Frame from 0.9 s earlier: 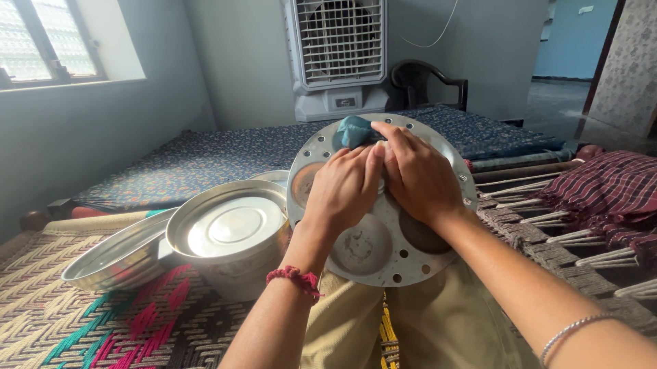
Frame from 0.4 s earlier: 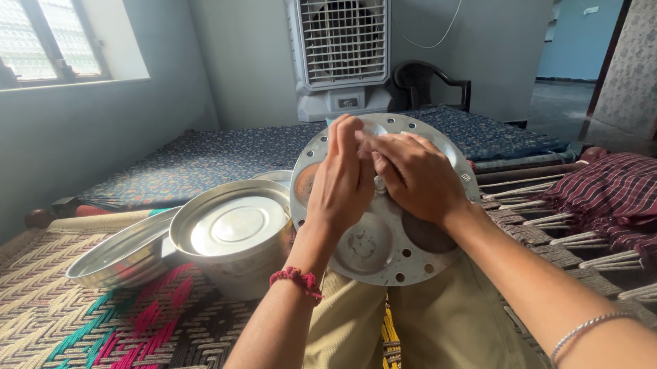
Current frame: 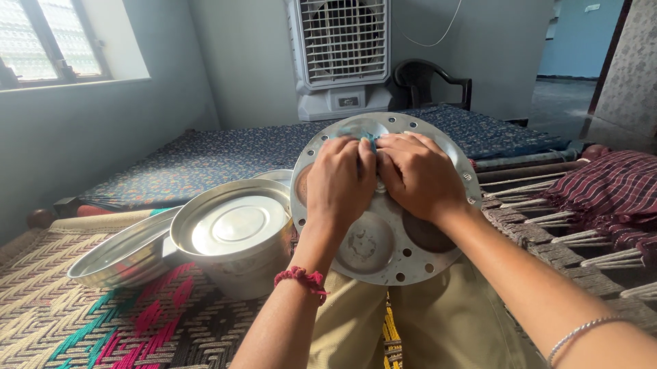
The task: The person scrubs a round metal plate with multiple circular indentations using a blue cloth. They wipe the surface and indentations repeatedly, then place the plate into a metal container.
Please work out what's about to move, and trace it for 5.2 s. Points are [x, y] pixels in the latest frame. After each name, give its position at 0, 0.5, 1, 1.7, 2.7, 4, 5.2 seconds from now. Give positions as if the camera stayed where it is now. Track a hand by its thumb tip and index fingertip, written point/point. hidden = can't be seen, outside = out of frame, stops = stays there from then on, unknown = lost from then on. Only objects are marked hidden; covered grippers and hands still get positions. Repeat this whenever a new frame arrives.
blue cloth: [372, 144] [364, 147] [370, 141] [377, 132] [384, 139] [399, 123] [371, 141]
left hand: [366, 145]/[364, 150] [368, 153]/[366, 127] [365, 151]/[360, 105] [365, 155]/[360, 118] [353, 154]/[330, 121] [353, 154]/[334, 125] [357, 155]/[351, 128]
right hand: [383, 157]/[378, 150] [378, 158]/[370, 129] [376, 155]/[370, 144] [398, 143]/[395, 119] [406, 149]/[398, 133] [395, 145]/[413, 118] [385, 160]/[381, 149]

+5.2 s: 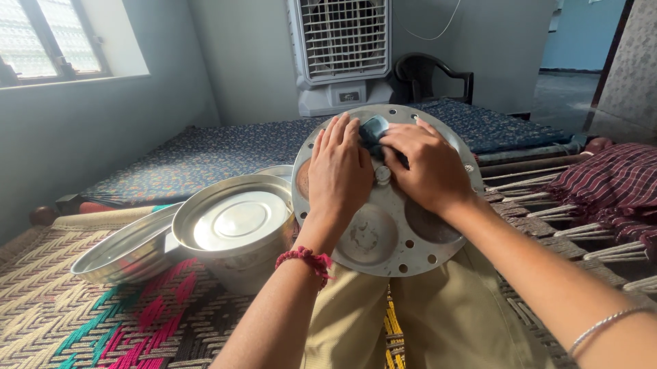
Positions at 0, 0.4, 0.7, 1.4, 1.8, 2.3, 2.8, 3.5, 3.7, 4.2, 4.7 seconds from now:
blue cloth: [374, 132] [381, 131] [389, 112] [370, 145] [369, 143] [370, 127] [405, 111] [380, 122] [365, 127] [384, 115] [405, 110]
left hand: [359, 147]/[354, 119] [359, 146]/[354, 119] [357, 146]/[353, 119] [360, 145]/[353, 121] [359, 147]/[355, 122] [359, 147]/[350, 118] [353, 144]/[326, 115] [352, 148]/[337, 114] [354, 146]/[337, 112] [348, 145]/[308, 118] [346, 144]/[305, 120]
right hand: [387, 152]/[383, 141] [407, 141]/[391, 125] [404, 138]/[401, 104] [392, 157]/[381, 144] [387, 155]/[374, 138] [388, 141]/[383, 110] [408, 138]/[422, 101] [394, 144]/[393, 109] [386, 145]/[379, 112] [397, 137]/[399, 101] [411, 137]/[421, 102]

